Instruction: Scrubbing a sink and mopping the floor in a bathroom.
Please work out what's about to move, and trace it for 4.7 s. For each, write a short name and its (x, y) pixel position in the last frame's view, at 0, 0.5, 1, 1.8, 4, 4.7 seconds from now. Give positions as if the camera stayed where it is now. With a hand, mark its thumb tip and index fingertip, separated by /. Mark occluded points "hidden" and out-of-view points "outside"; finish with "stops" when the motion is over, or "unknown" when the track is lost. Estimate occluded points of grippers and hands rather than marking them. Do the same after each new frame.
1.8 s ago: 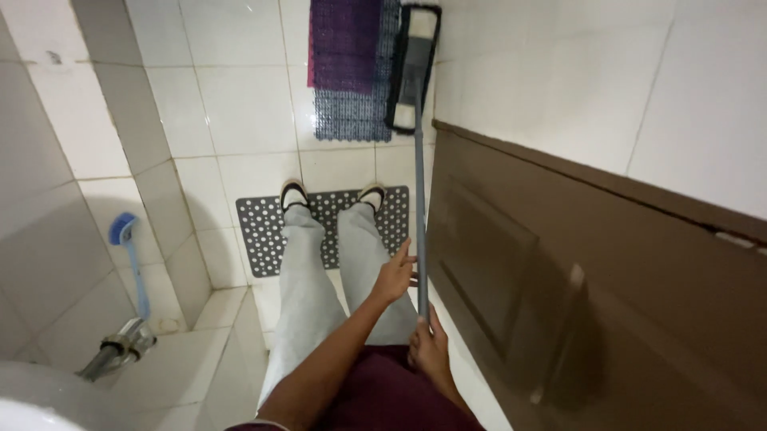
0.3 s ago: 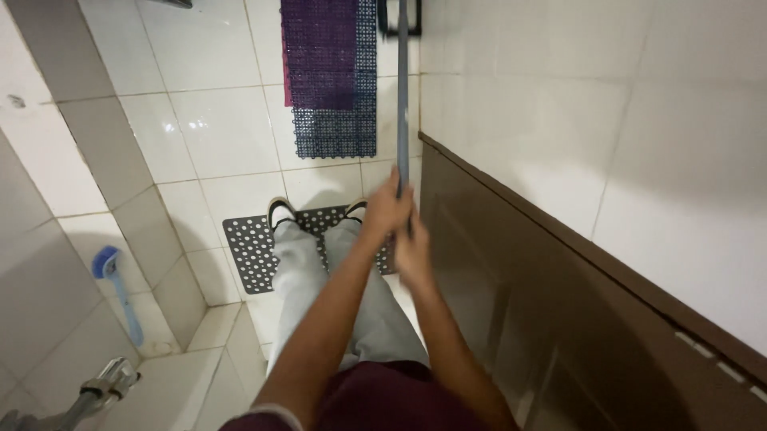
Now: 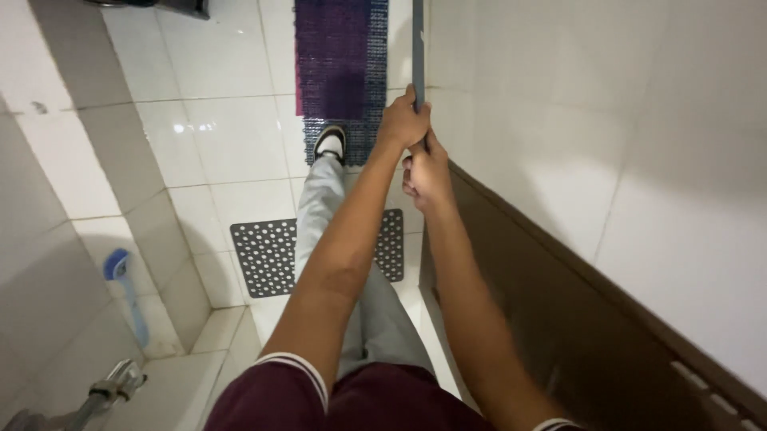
flat mop with gray handle: (418, 48) outside outside (418, 107) (401, 266) (220, 273)
left hand: (427, 105)/(407, 86) (415, 110)/(399, 86) outside (431, 273)/(406, 238) (452, 341)/(453, 347) (297, 290)/(289, 285)
right hand: (413, 138)/(413, 120) (402, 131)/(405, 121) (418, 1)/(403, 13) (414, 302)/(417, 283) outside (329, 408)/(337, 377)

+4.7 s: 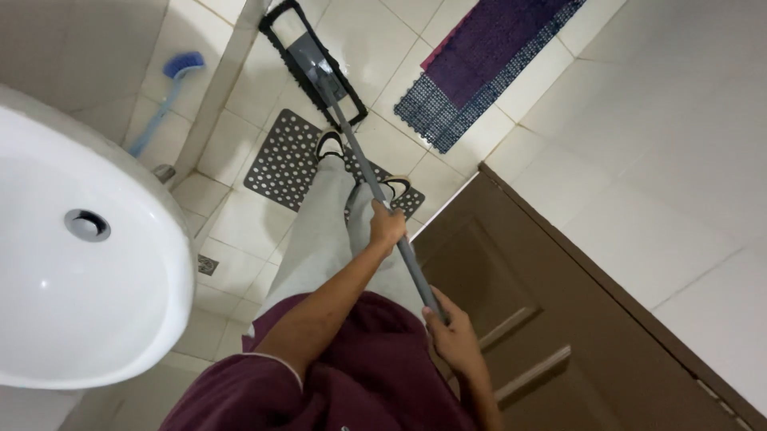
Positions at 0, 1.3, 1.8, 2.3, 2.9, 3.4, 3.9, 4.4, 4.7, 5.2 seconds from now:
flat mop with gray handle: (357, 150) (512, 15) (351, 107) (303, 143) (373, 67) (332, 165) (332, 175) (352, 198) (367, 237) (356, 277)
left hand: (399, 206)/(381, 197) (565, 45)/(556, 61) (415, 94)/(418, 96) (353, 126)/(361, 126) (452, 49)/(454, 51) (355, 135)/(361, 135) (364, 157)/(364, 158) (407, 140)/(412, 143) (397, 170)/(404, 169) (355, 221)/(360, 217)
right hand: (424, 309)/(425, 291) (680, 152)/(671, 106) (528, 144)/(487, 123) (416, 153)/(397, 135) (532, 148)/(511, 114) (411, 218)/(386, 196) (435, 214)/(429, 192) (535, 192)/(498, 174) (504, 203)/(467, 188) (401, 265)/(384, 249)

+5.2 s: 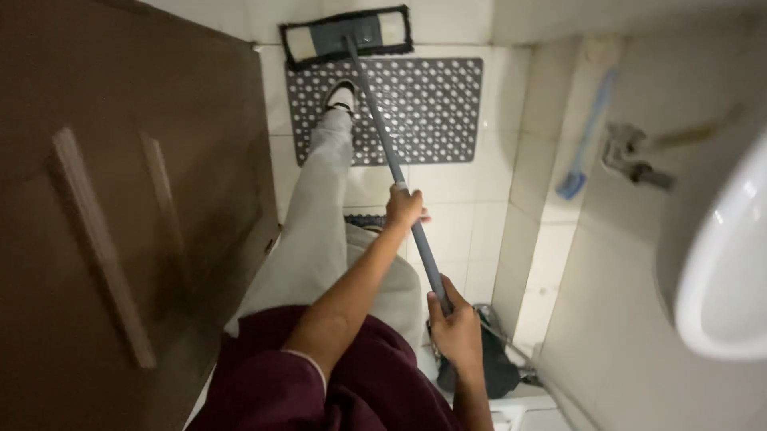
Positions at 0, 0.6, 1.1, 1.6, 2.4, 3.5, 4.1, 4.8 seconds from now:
flat mop with gray handle: (383, 134) (348, 10) outside outside outside outside outside outside
left hand: (421, 189)/(411, 184) (380, 91)/(351, 67) (371, 6)/outside (381, 123)/(353, 78) outside outside outside outside
right hand: (431, 295)/(444, 278) (369, 138)/(385, 122) (367, 44)/(376, 38) (362, 157)/(378, 147) outside outside outside outside

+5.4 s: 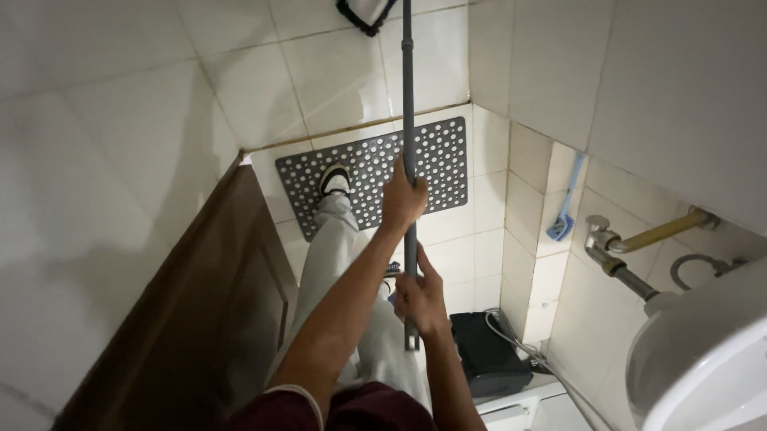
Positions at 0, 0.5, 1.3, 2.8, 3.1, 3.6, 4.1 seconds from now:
flat mop with gray handle: (409, 120) (332, 176) (267, 82) (410, 167) (381, 180) (443, 124) (419, 207)
left hand: (419, 180)/(400, 152) (375, 238)/(353, 221) (312, 121)/(286, 106) (430, 228)/(426, 219) (411, 233)/(404, 219) (453, 153)/(444, 144) (442, 261)/(434, 260)
right hand: (404, 278)/(416, 242) (401, 351)/(403, 301) (349, 211)/(344, 172) (431, 351)/(443, 307) (430, 339)/(418, 317) (436, 248)/(435, 221) (430, 381)/(435, 341)

